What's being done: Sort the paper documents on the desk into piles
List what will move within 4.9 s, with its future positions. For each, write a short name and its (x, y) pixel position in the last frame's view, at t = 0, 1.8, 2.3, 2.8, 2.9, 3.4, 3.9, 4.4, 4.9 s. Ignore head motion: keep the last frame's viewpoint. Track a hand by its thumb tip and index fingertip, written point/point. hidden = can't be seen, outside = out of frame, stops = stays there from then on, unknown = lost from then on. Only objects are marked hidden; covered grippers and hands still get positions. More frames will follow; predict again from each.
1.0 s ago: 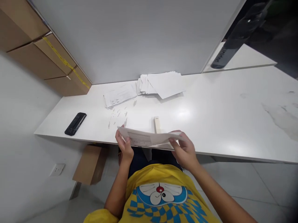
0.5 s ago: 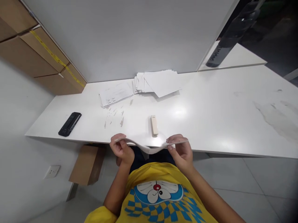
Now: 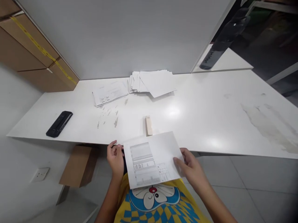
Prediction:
paper sheets with printed table: (153, 159) hidden (154, 83) stops
paper sheets with printed text: hidden hidden (112, 96) (155, 115) (153, 116) (132, 119) (132, 117) (131, 113) (126, 105)
left hand: (120, 144)/(118, 142) (113, 103)/(110, 99) (110, 104)/(113, 103) (137, 128)/(147, 123) (138, 129)/(147, 124) (111, 103)/(108, 97) (113, 119)/(120, 117) (115, 122)/(117, 112) (110, 117)/(110, 114)

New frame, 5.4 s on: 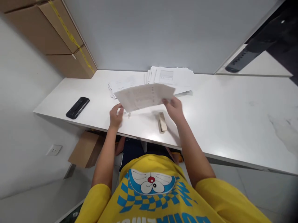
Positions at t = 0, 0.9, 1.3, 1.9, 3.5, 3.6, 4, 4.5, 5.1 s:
paper sheets with printed text: (144, 97) (189, 153) (190, 150) (190, 144) hidden (176, 78) stops
blank white paper sheets: hidden hidden hidden hidden hidden hidden hidden (133, 91) (161, 110)
left hand: (121, 106)/(124, 105) (167, 132)/(173, 118) (167, 131)/(171, 118) (166, 130)/(171, 120) (125, 97)/(122, 93) (125, 98)/(123, 93) (125, 101)/(127, 94) (129, 106)/(131, 108) (131, 113)/(130, 119)
right hand: (165, 101)/(164, 101) (212, 155)/(205, 149) (214, 153)/(207, 146) (210, 147)/(206, 143) unknown

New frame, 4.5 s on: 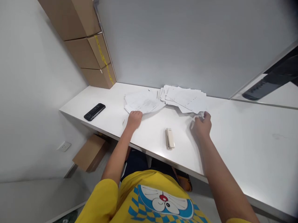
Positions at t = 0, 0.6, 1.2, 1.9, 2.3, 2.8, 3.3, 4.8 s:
blank white paper sheets: (147, 103) (172, 124) (170, 110) (170, 111) (173, 111) (166, 120) (160, 110) (201, 169)
left hand: (141, 116)/(142, 118) (142, 123)/(141, 128) (136, 112)/(135, 106) (128, 105)/(131, 105) (136, 108)/(137, 105) (145, 109)/(143, 108) (139, 109)/(128, 103) (174, 146)/(179, 134)
right hand: (196, 117)/(205, 111) (186, 115)/(174, 118) (181, 117)/(181, 114) (179, 117)/(181, 110) (181, 115)/(182, 110) (177, 123)/(175, 119) (177, 117)/(176, 114) (220, 171)/(215, 167)

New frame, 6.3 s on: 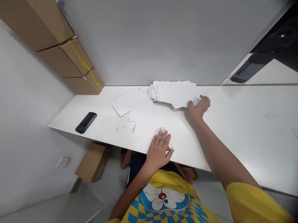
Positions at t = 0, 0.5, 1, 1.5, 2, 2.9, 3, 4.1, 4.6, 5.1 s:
blank white paper sheets: (177, 94) (170, 92) stops
blank white paper sheets: hidden hidden hidden (146, 115) (142, 114) (142, 122) (142, 122) (118, 114) (119, 130) (119, 149)
left hand: (173, 150)/(170, 134) (173, 150)/(171, 135) (141, 121)/(138, 112) (129, 118)/(128, 112) (127, 123)/(128, 121) (126, 133)/(122, 131) (125, 132)/(122, 130) (104, 122)/(103, 120) unknown
right hand: (189, 99)/(197, 93) (173, 105)/(179, 97) (178, 108)/(175, 102) (161, 120)/(157, 118) (160, 120)/(155, 120) (160, 121)/(155, 127) (160, 122)/(155, 127) (157, 119)/(149, 124) (133, 137)/(131, 128) (135, 123)/(130, 118)

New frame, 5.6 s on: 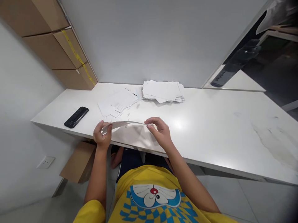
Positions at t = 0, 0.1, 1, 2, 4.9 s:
blank white paper sheets: (128, 130) (129, 132) (122, 127) (147, 162) (162, 93)
left hand: (110, 126)/(101, 123) (108, 126)/(104, 123) (111, 134)/(104, 126) (126, 157)/(125, 161) (138, 126)/(137, 114)
right hand: (147, 125)/(146, 124) (148, 123)/(146, 125) (143, 129)/(144, 127) (170, 160)/(171, 165) (142, 112)/(142, 112)

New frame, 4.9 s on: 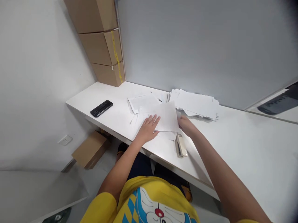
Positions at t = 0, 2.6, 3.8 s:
paper sheets with small printed form: (161, 116) (164, 112) (192, 182)
left hand: (159, 131)/(160, 118) (148, 120)/(144, 110) (147, 119)/(150, 119)
right hand: (168, 118)/(167, 119) (179, 116)/(178, 115) (223, 195)/(214, 187)

